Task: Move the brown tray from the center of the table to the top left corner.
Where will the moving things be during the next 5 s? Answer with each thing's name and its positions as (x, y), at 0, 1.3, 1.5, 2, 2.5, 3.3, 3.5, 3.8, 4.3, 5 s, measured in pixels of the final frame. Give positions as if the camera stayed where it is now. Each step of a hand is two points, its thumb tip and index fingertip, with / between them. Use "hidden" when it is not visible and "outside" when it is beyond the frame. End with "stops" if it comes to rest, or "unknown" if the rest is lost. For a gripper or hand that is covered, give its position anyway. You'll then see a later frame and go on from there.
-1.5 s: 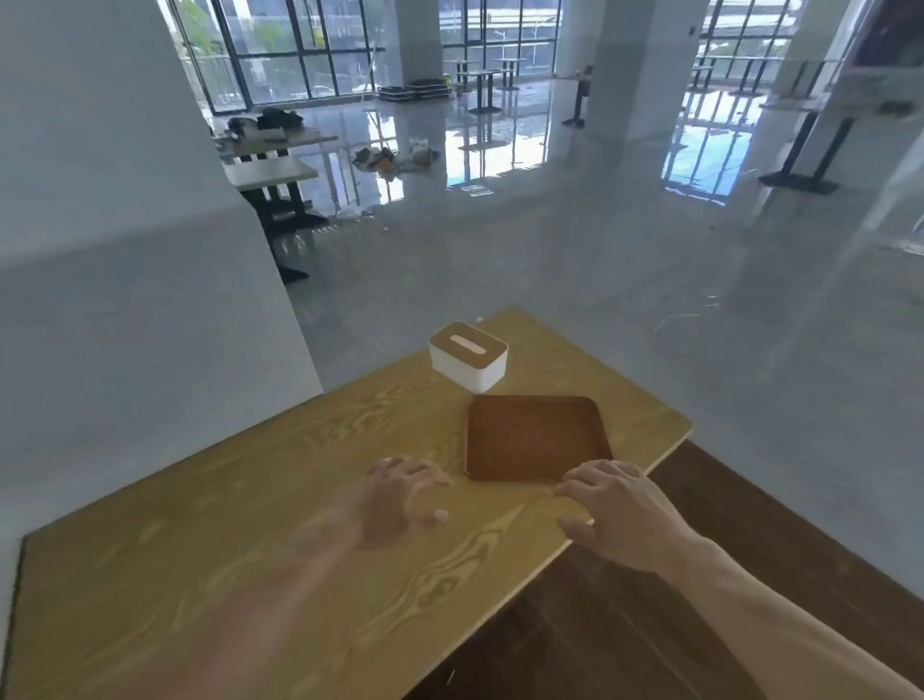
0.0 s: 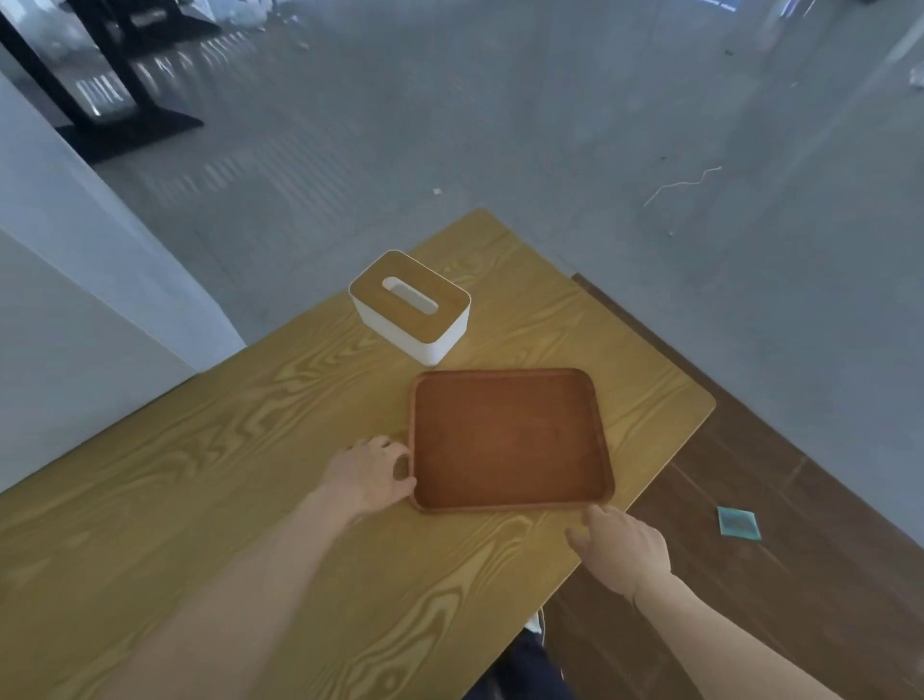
brown wooden tray: (510, 439) (488, 459) (468, 483) (326, 642) outside outside outside (102, 639) (163, 548) (158, 538)
left hand: (418, 474)/(405, 450) (375, 488)/(362, 463) (346, 534)/(325, 509) outside outside outside outside outside (39, 618)/(25, 597) (48, 612)/(17, 604)
right hand: (571, 522)/(587, 529) (573, 509)/(599, 500) (565, 526)/(583, 512) (459, 626)/(474, 591) outside outside (196, 689)/(234, 660) (229, 623)/(270, 603) (256, 559)/(305, 550) (247, 546)/(311, 515)

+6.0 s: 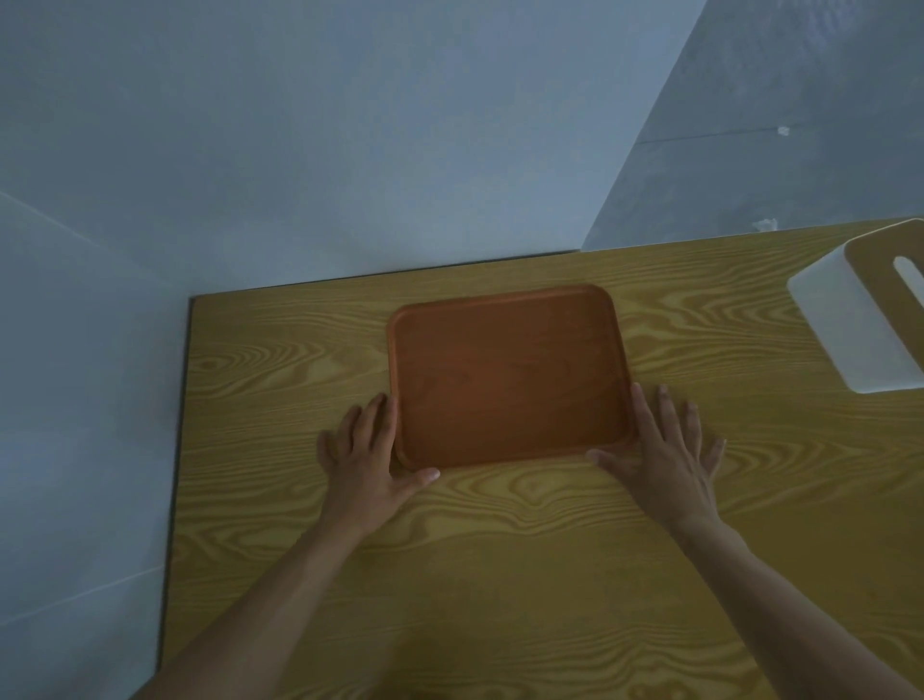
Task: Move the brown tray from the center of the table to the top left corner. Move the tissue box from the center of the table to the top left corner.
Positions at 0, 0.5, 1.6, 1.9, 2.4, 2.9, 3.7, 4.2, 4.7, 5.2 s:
brown wooden tray: (510, 377) (509, 340) stops
white tissue box with wooden lid: (871, 307) (871, 307) (871, 307) (871, 307) (871, 307) (871, 307) (871, 307) (871, 307) (882, 316) (914, 340)
left hand: (438, 468)/(391, 396) (440, 427)/(391, 357) (414, 545)/(386, 490) (418, 636)/(401, 567) outside/(585, 647) outside outside (857, 319)/outside (824, 312)/outside (880, 381)/outside
right hand: (591, 450)/(639, 384) (586, 408)/(635, 347) (590, 561)/(614, 499) (588, 686)/(605, 629) outside outside outside outside (867, 339)/outside outside

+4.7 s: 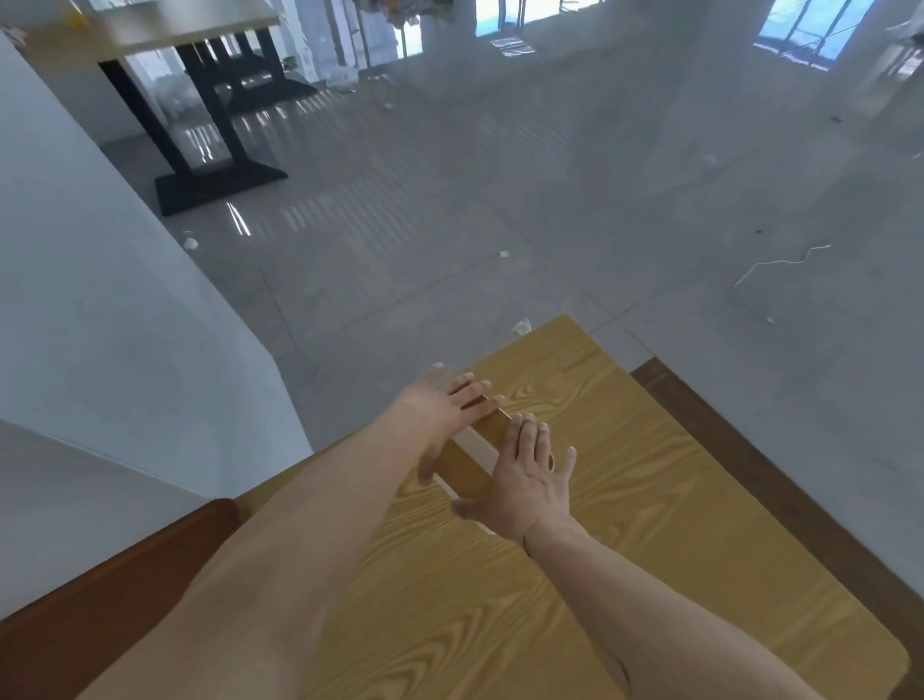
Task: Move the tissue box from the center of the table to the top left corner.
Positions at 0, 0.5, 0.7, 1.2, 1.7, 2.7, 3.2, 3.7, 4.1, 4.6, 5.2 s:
white tissue box with wooden lid: (481, 455) (474, 492) (465, 536) outside outside hidden outside outside outside outside outside
left hand: (426, 479)/(497, 387) (451, 547)/(455, 420) (445, 602)/(429, 458) outside outside unknown
right hand: (449, 500)/(525, 412) (492, 557)/(495, 422) (491, 610)/(477, 455) outside outside unknown

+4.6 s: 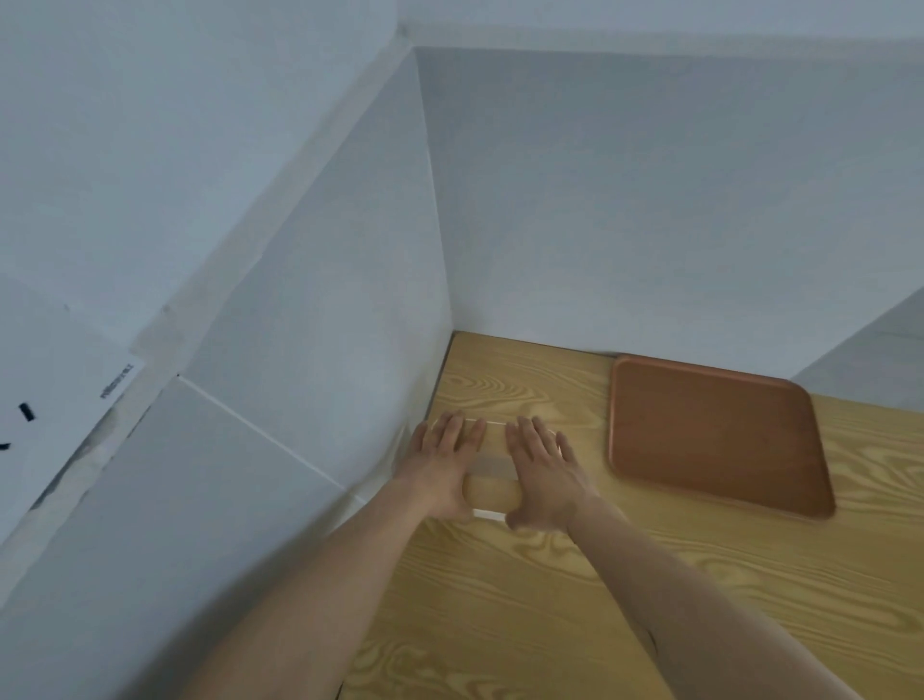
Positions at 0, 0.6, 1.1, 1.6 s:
white tissue box with wooden lid: (492, 471) (490, 465) (488, 427) (488, 381)
left hand: (473, 512)/(479, 416) (491, 560)/(466, 490) (496, 503)/(466, 440) (488, 454)/(471, 392)
right hand: (507, 513)/(512, 417) (514, 571)/(531, 497) (505, 506)/(520, 448) (505, 445)/(514, 397)

